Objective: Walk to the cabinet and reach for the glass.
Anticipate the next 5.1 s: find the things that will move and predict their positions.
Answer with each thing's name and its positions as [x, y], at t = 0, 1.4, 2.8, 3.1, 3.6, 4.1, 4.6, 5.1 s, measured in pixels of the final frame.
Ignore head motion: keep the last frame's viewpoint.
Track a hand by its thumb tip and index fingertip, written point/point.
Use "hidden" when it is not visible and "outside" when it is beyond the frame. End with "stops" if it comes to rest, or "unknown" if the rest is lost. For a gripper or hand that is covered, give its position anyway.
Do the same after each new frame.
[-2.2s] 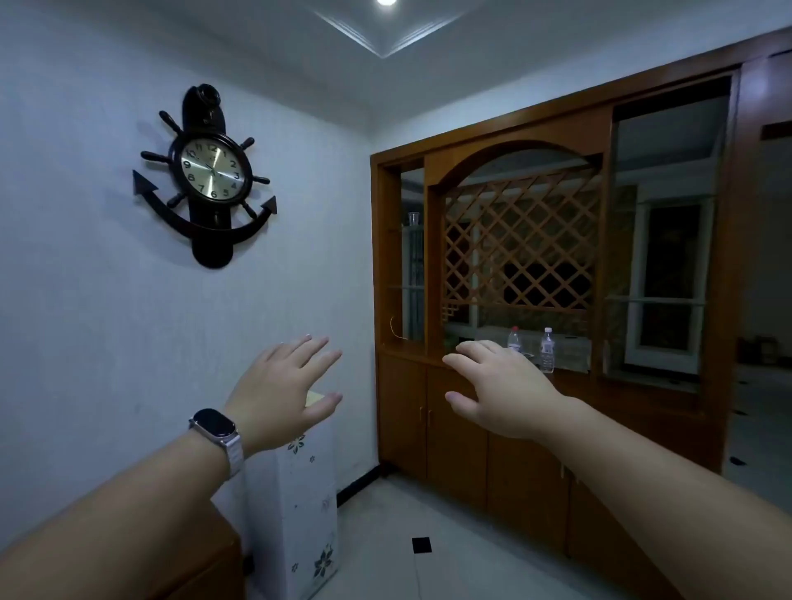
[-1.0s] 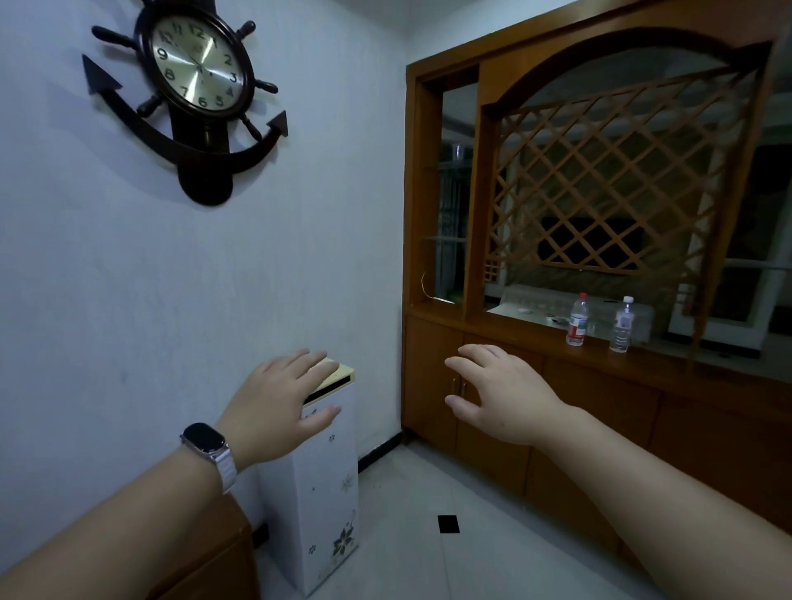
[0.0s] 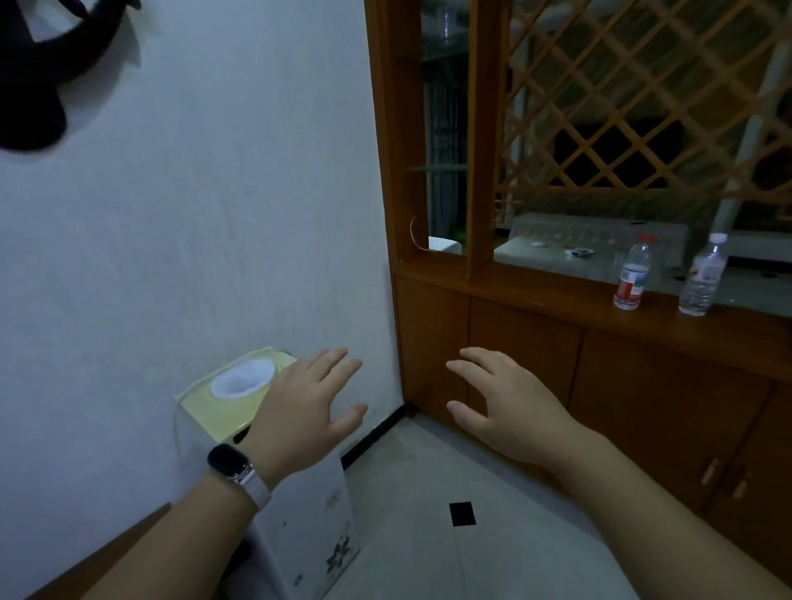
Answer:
left hand: [363, 405]/[355, 364] [375, 263]/[372, 248] [383, 181]/[377, 171] [385, 157]/[382, 145] [390, 112]/[390, 97] [397, 65]/[397, 49] [412, 16]/[416, 16] outside/[435, 18]
right hand: [447, 398]/[445, 353] [407, 258]/[406, 243] [408, 180]/[407, 169] [407, 155]/[407, 143] [413, 107]/[415, 91] [416, 63]/[419, 46] [434, 4]/[445, 3] outside/[460, 12]

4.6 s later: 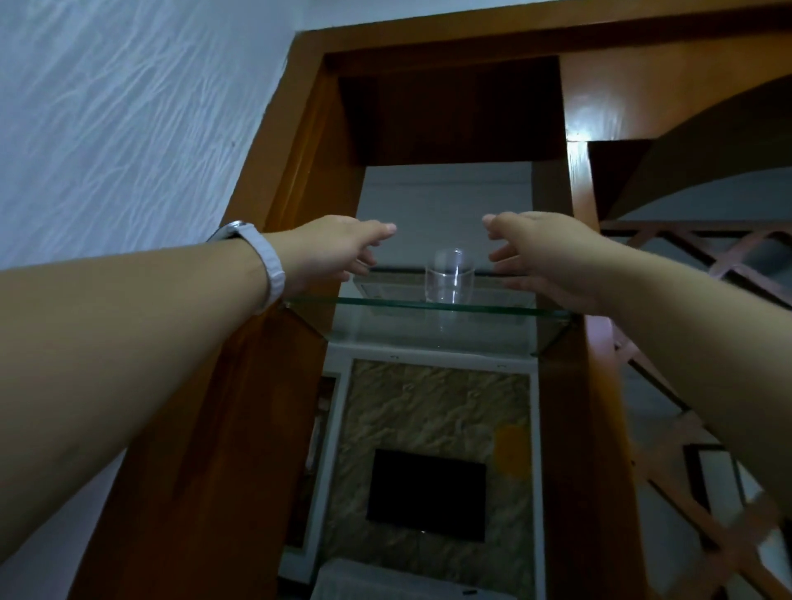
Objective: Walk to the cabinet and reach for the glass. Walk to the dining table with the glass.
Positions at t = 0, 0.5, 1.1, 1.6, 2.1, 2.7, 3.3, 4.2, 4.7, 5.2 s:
clear plastic cup: [449, 282] [449, 282] [441, 259] [442, 250] [413, 275] [304, 454] outside outside hidden hidden
left hand: [392, 226]/[380, 242] [435, 213]/[412, 269] [447, 248]/[435, 249] [455, 250]/[438, 251] [425, 280]/[424, 278] [287, 472]/[306, 416] outside unknown
right hand: [482, 218]/[484, 237] [462, 225]/[475, 278] [458, 239]/[457, 259] [464, 252]/[453, 253] [444, 290]/[423, 287] [327, 493]/[292, 476] outside unknown

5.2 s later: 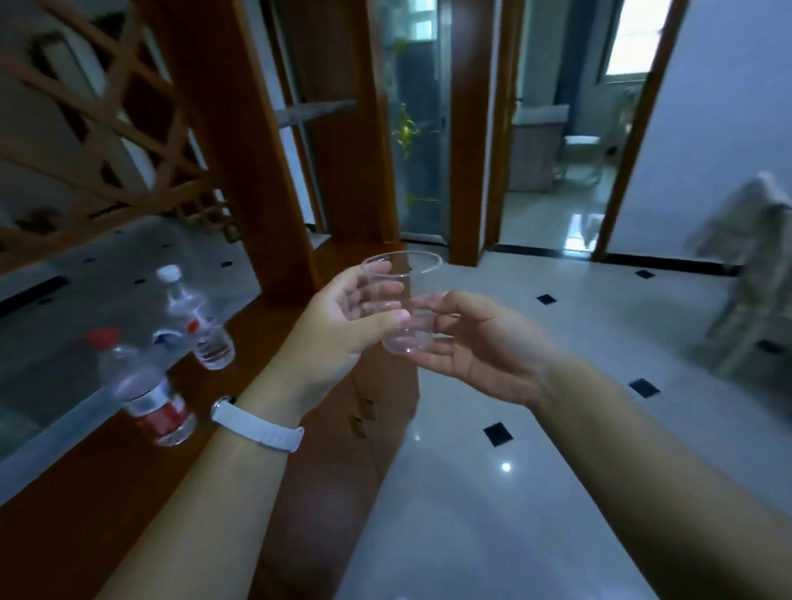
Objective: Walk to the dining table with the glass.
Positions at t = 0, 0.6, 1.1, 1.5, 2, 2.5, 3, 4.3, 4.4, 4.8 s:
clear plastic cup: [405, 302] [518, 235] [661, 245] outside outside outside outside outside outside outside
left hand: [407, 316]/[391, 267] [515, 239]/[516, 212] [652, 246]/[665, 222] outside outside outside outside outside outside outside
right hand: [427, 308]/[406, 309] [529, 241]/[518, 242] [675, 256]/[662, 253] outside outside outside outside outside outside outside

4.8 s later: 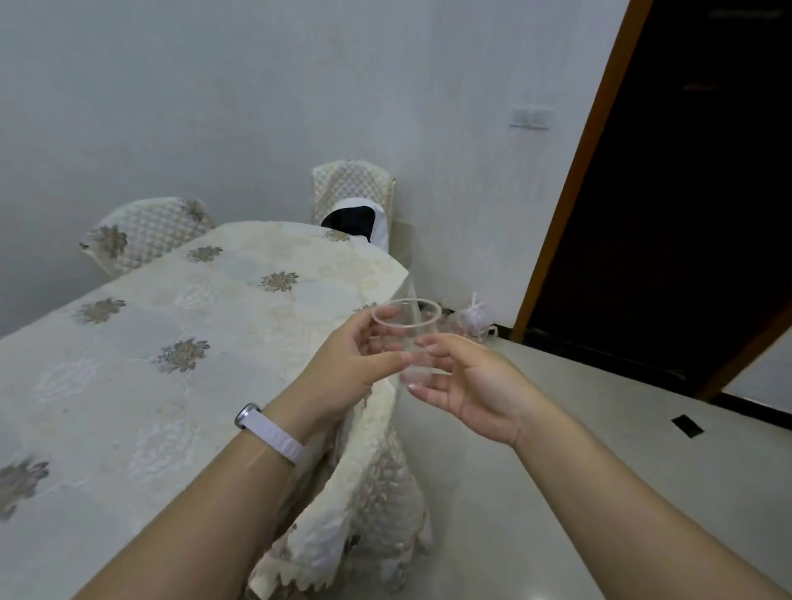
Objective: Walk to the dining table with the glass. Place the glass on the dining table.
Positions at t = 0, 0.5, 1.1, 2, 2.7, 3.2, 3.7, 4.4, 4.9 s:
clear plastic cup: [408, 340] [388, 283] [438, 215] [394, 174] [346, 173] [335, 191] [336, 224] [340, 248] [342, 247]
left hand: [409, 360]/[401, 313] [391, 295]/[379, 269] [445, 215]/[430, 200] [399, 176]/[388, 165] [351, 177]/[339, 166] [341, 191]/[327, 185] [343, 224]/[329, 218] [350, 245]/[334, 245] [351, 245]/[327, 247]
right hand: [424, 350]/[414, 342] [400, 288]/[394, 286] [446, 215]/[437, 217] [402, 180]/[393, 184] [354, 176]/[346, 180] [342, 195]/[334, 191] [345, 226]/[332, 228] [352, 250]/[344, 252] [353, 244]/[338, 246]

